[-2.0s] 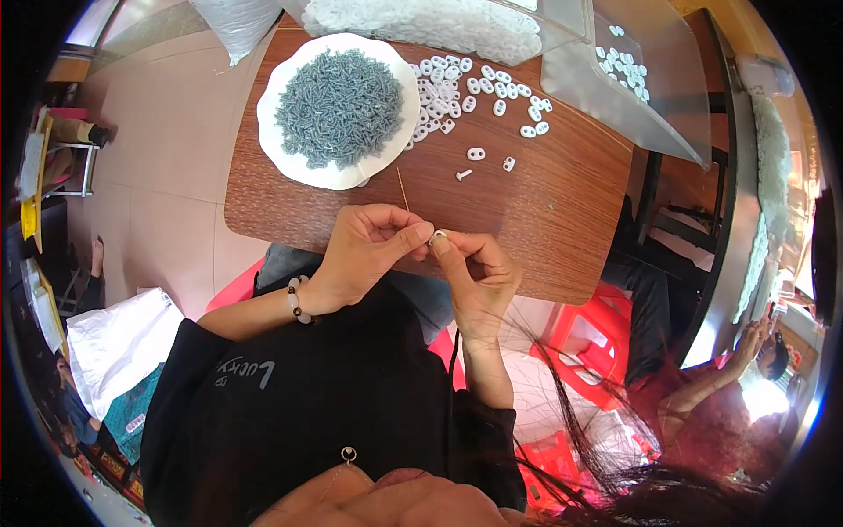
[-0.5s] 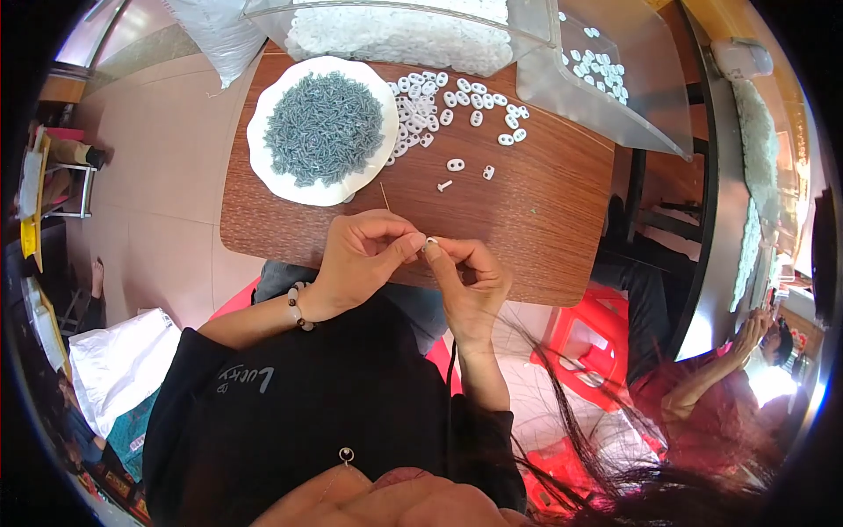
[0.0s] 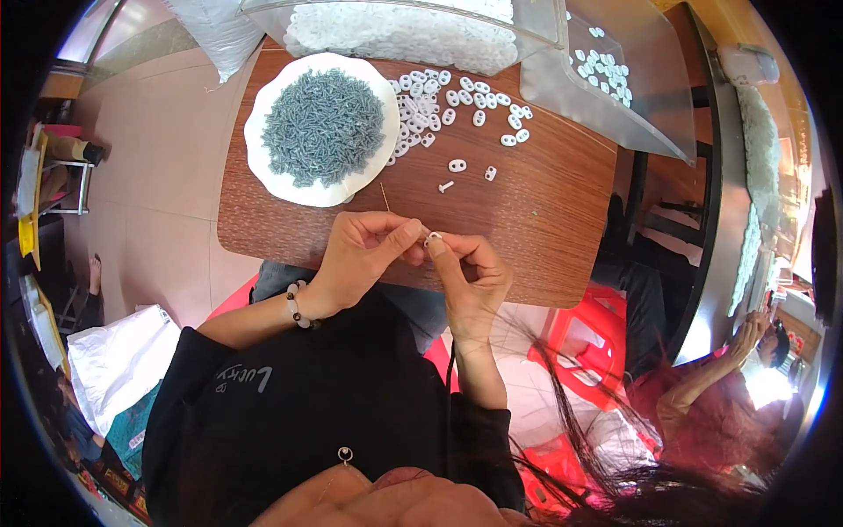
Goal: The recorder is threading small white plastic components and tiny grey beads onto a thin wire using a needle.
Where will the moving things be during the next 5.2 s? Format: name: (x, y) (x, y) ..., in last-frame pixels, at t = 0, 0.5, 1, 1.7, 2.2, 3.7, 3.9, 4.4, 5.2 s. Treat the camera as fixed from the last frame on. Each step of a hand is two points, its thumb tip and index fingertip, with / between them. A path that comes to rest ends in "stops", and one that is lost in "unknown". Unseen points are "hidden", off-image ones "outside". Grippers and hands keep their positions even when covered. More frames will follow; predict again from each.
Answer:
small white plastic two-hole cord lock: (432, 238) (431, 239) (431, 238) hidden hidden (456, 217) (443, 222) (409, 249) (402, 245)
left hand: (414, 229)/(426, 237) (412, 228)/(423, 235) (415, 232)/(423, 237) (433, 231)/(437, 235) (422, 223)/(430, 232) (352, 216)/(366, 215) (368, 224)/(379, 225) (388, 239)/(396, 246) (390, 244)/(393, 245)
right hand: (435, 244)/(438, 240) (436, 244)/(437, 242) (438, 244)/(438, 240) (446, 249)/(449, 239) (442, 239)/(442, 229) (457, 224)/(460, 212) (446, 229)/(449, 215) (413, 254)/(415, 244) (405, 252)/(409, 243)

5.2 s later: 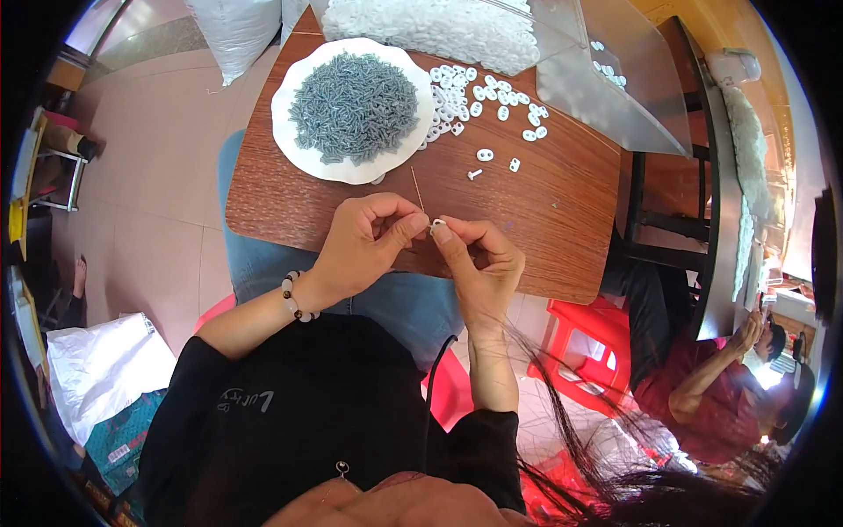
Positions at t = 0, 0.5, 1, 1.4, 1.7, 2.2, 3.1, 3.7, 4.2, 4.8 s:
small white plastic two-hole cord lock: (436, 225) (433, 225) (432, 221) (432, 224) (432, 226) (439, 216) (451, 232) (501, 206) (468, 227) hidden
left hand: (426, 222)/(426, 227) (424, 224)/(419, 224) (428, 216)/(427, 223) (426, 219)/(425, 225) (426, 220)/(425, 227) (425, 206)/(432, 218) (432, 190)/(433, 168) (452, 172)/(467, 168) (446, 163)/(465, 185) (435, 180)/(457, 192)
right hand: (440, 232)/(443, 224) (438, 233)/(440, 226) (440, 225)/(438, 219) (440, 229)/(440, 226) (440, 230)/(438, 227) (447, 222)/(445, 220) (460, 233)/(457, 229) (508, 211)/(501, 205) (479, 225)/(467, 219) (463, 231)/(459, 223)

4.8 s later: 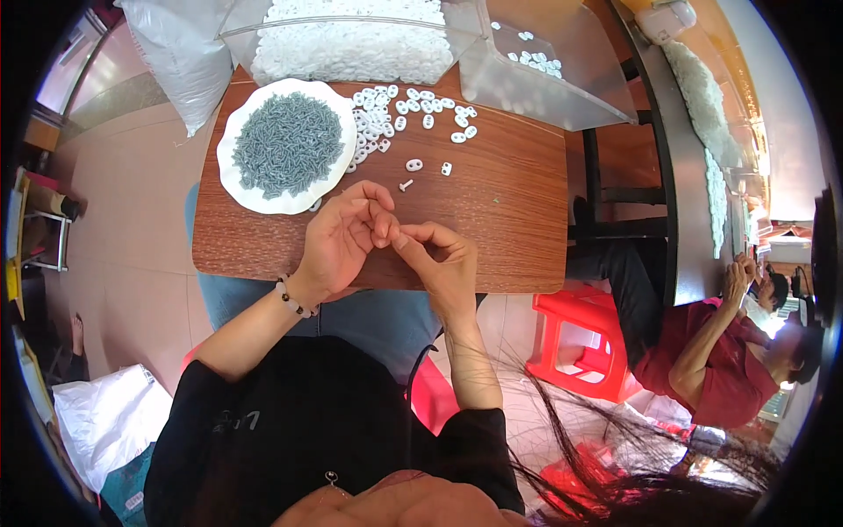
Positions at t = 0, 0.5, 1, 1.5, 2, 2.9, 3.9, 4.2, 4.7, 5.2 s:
left hand: (360, 197)/(384, 204) (363, 202)/(387, 203) (362, 192)/(386, 194) (366, 195)/(385, 195) (388, 215)/(391, 199) (378, 161)/(389, 156) (375, 207)/(371, 204) (374, 223)/(373, 226) (368, 215)/(372, 235) (352, 226)/(354, 238)
right hand: (400, 240)/(396, 234) (401, 235)/(397, 235) (408, 227)/(402, 230) (412, 225)/(404, 225) (415, 222)/(404, 218) (424, 212)/(426, 206) (417, 220)/(418, 203) (387, 233)/(387, 215) (382, 234)/(386, 221) (373, 248)/(368, 232)

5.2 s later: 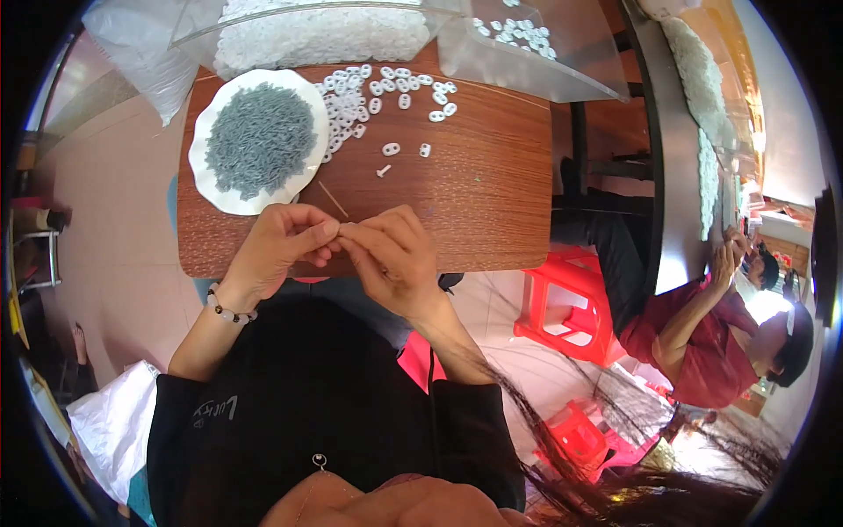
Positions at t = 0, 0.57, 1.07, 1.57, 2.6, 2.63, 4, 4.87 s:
small white plastic two-hole cord lock: hidden (354, 222) (351, 224) (350, 225) (350, 220) (350, 220) (351, 213) (378, 211)
left hand: (333, 223)/(336, 233) (335, 218)/(338, 221) (338, 218)/(342, 225) (342, 221)/(343, 226) (330, 215)/(346, 220) (331, 216)/(346, 220) (321, 204)/(345, 211) (263, 169)/(256, 159)
right hand: (355, 242)/(349, 231) (361, 224)/(360, 216) (357, 227)/(358, 219) (356, 227)/(358, 220) (357, 221)/(357, 215) (357, 221)/(357, 215) (359, 216)/(361, 209) (384, 208)/(386, 206)

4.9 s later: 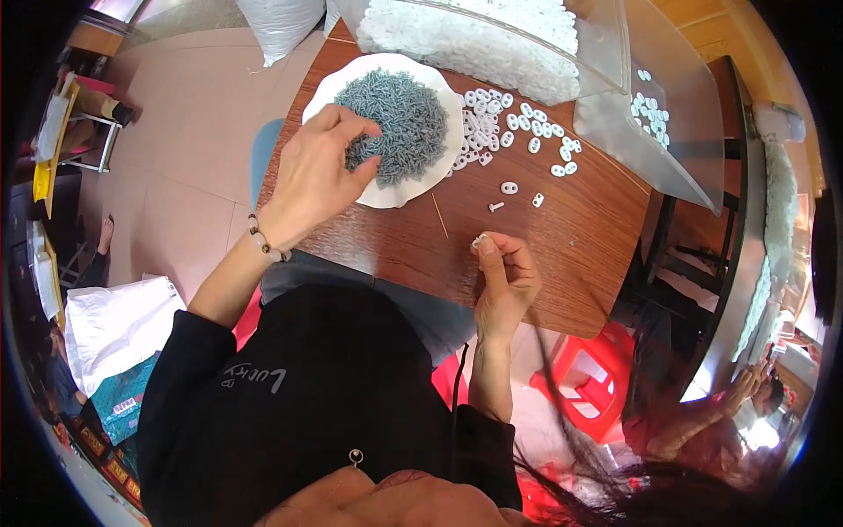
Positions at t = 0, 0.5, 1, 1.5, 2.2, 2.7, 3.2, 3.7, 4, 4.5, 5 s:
small white plastic two-hole cord lock: (478, 242) (472, 243) (466, 238) (466, 231) (457, 232) (451, 240) stops
left hand: (377, 158)/(373, 145) (404, 142)/(402, 135) (399, 146)/(399, 137) (395, 122)/(399, 123) (440, 225)/(435, 240) (438, 236)/(427, 249) stops
right hand: (485, 242)/(486, 239) (479, 245)/(479, 240) (474, 239)/(474, 234) (475, 232)/(473, 228) (465, 234)/(465, 226) (461, 243)/(460, 233) stops

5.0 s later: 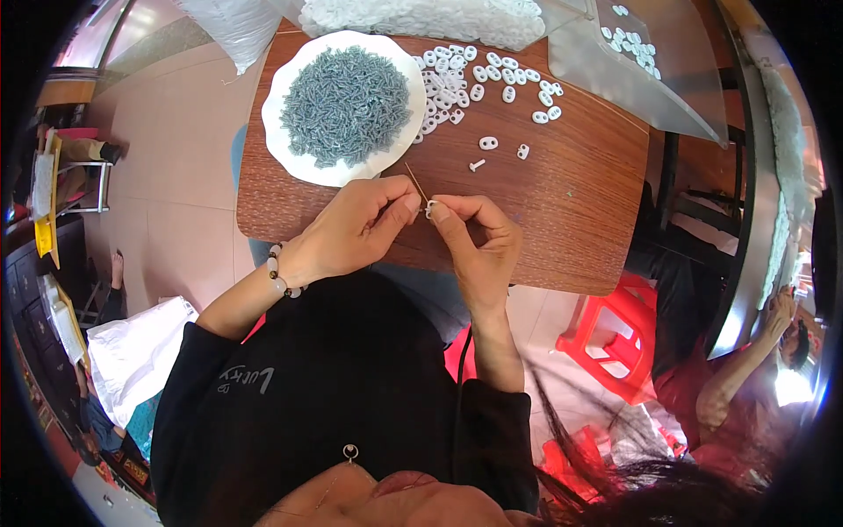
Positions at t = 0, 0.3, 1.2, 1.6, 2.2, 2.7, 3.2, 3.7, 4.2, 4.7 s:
small white plastic two-hole cord lock: (429, 208) (428, 209) (427, 208) (426, 207) (428, 210) (439, 201) (446, 198) (447, 204) (458, 216) (469, 229)
left hand: (413, 203)/(403, 220) (417, 204)/(406, 219) (417, 196)/(409, 218) (416, 204)/(406, 213) (420, 206)/(418, 214) (423, 182)/(426, 211) (427, 194)/(430, 206) (442, 201)/(447, 203) (446, 198)/(452, 214) (452, 216)/(455, 227)
right hand: (438, 211)/(438, 205) (437, 211)/(435, 205) (434, 211)/(434, 205) (433, 210)/(434, 203) (436, 213)/(435, 208) (447, 204)/(447, 200) (452, 202)/(452, 198) (454, 207)/(452, 198) (461, 216)/(458, 201) (473, 230)/(471, 217)

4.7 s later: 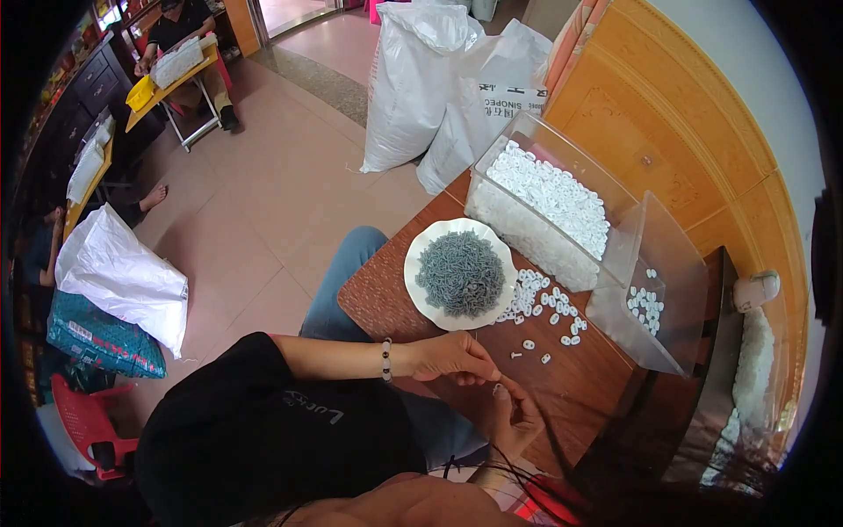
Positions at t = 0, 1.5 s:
right hand: (500, 390)/(503, 382) (517, 393)/(514, 390)

